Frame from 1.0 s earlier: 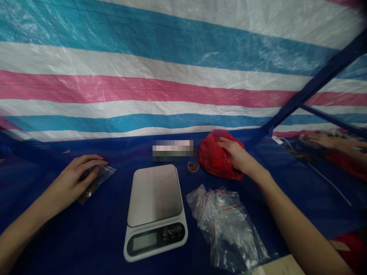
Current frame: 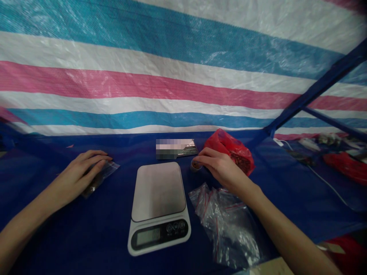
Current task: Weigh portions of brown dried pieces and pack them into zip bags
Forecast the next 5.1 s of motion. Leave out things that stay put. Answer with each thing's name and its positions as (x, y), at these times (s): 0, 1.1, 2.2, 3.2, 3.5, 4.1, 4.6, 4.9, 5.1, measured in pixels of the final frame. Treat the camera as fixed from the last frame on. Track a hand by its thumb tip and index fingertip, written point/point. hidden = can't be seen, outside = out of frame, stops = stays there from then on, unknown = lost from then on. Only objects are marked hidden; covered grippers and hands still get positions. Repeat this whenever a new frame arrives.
right hand: (202, 161)/(192, 163) (193, 157)/(190, 160) (221, 153)/(211, 149) (199, 165)/(193, 165) (197, 165)/(191, 164) (233, 161)/(224, 152) (231, 154)/(222, 155) (228, 145)/(225, 142) (210, 156)/(205, 152)

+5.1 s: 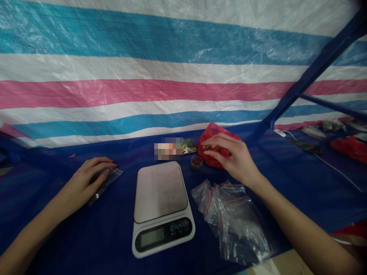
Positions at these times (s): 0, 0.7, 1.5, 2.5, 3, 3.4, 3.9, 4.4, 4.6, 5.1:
left hand: (110, 172)/(117, 167) (111, 173)/(118, 167) (112, 172)/(119, 169) (112, 172)/(120, 168) (113, 172)/(120, 168) (113, 172)/(121, 169) (111, 171)/(119, 168) (100, 165)/(108, 163) (102, 165)/(109, 163) (107, 167)/(114, 165)
right hand: (207, 150)/(202, 147) (211, 149)/(200, 149) (189, 180)/(192, 181) (184, 176)/(185, 177) (202, 153)/(196, 153) (199, 155)/(192, 155) (196, 157)/(195, 156) (233, 149)/(224, 150) (230, 152)/(216, 146) (225, 140)/(220, 141)

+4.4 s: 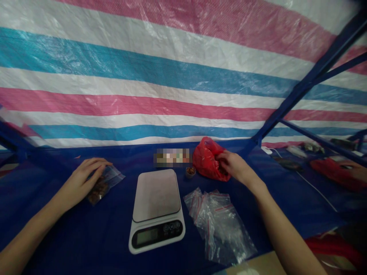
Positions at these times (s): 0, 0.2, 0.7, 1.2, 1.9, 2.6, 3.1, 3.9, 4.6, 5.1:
small clear plastic cup: (191, 172) (191, 172) (191, 172) (191, 172) (191, 172) (191, 172) (191, 172) (191, 172) (166, 184) (158, 194)
left hand: (107, 167)/(112, 166) (108, 168)/(112, 166) (112, 170)/(117, 169) (112, 171)/(117, 170) (112, 171)/(118, 170) (113, 172)/(118, 170) (111, 171)/(116, 169) (112, 171)/(117, 169) (110, 172)/(117, 170) (119, 180)/(123, 173)
right hand: (223, 162)/(216, 162) (220, 164)/(209, 158) (216, 154)/(212, 154) (218, 157)/(212, 157) (216, 155)/(219, 158) (192, 165)/(195, 166) (195, 210)/(194, 217) (191, 224)/(191, 226) (164, 188)/(159, 166) (201, 199)/(196, 192)

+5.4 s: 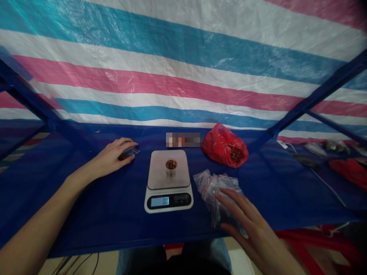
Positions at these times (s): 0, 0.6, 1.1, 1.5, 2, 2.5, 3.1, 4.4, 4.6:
small clear plastic cup: (171, 167) (171, 167) (171, 167) (171, 167) (171, 167) (171, 167) (176, 158) (206, 142) (206, 142)
clear zip bag: hidden hidden (214, 177) (207, 212) (147, 189) (153, 149) (162, 160) (152, 155) (149, 155)
pile of empty zip bags: (219, 195) (219, 184) (218, 191) (224, 185) (232, 179) stops
left hand: (135, 156)/(138, 145) (131, 148)/(136, 140) (123, 138)/(128, 131) (201, 205)/(215, 170) (185, 204)/(205, 195) (154, 153)/(160, 141) (164, 158)/(167, 153) (163, 151)/(162, 145) (160, 145)/(155, 135)
right hand: (224, 220)/(216, 196) (223, 182)/(217, 172) (212, 184)/(209, 186) (218, 208)/(211, 209) (191, 229)/(178, 224) (172, 177)/(173, 153) (174, 165)/(174, 153) (207, 143)/(200, 130) (204, 143)/(205, 139)

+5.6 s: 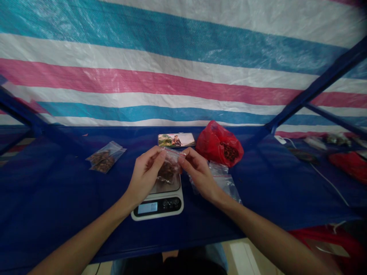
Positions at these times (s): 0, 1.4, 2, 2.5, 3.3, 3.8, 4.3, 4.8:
clear zip bag: (169, 167) (172, 180) (173, 181) (167, 176) (106, 151) (104, 155) stops
left hand: (168, 152)/(169, 161) (175, 162)/(172, 171) (175, 166)/(172, 175) (174, 164)/(172, 168) (107, 133)/(105, 132) (89, 138)/(74, 125) (88, 137)/(82, 134) (92, 131)/(81, 132)
right hand: (178, 158)/(180, 164) (174, 161)/(176, 170) (173, 166)/(179, 172) (173, 164)/(175, 170) (227, 143)/(224, 146) (221, 150)/(211, 143) (224, 152)/(214, 145) (217, 154)/(209, 149)

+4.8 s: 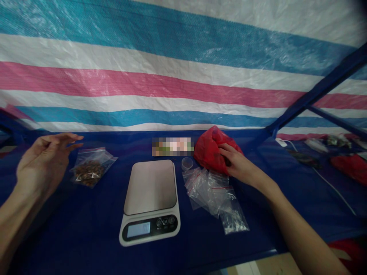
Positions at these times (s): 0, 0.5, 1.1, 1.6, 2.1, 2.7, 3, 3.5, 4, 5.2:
left hand: (71, 143)/(60, 143) (72, 143)/(63, 142) (68, 144)/(66, 145) (69, 147)/(72, 149) (67, 149)/(72, 151) (72, 167)/(74, 174) (76, 167)/(76, 175) (77, 167)/(80, 175) stops
right hand: (216, 162)/(208, 157) (221, 156)/(212, 157) (227, 145)/(224, 141) (188, 162)/(183, 161) (186, 164)/(183, 162) (218, 158)/(205, 153) (216, 153)/(206, 150) (220, 144)/(215, 144) (189, 163)/(184, 166) (222, 147)/(217, 149)

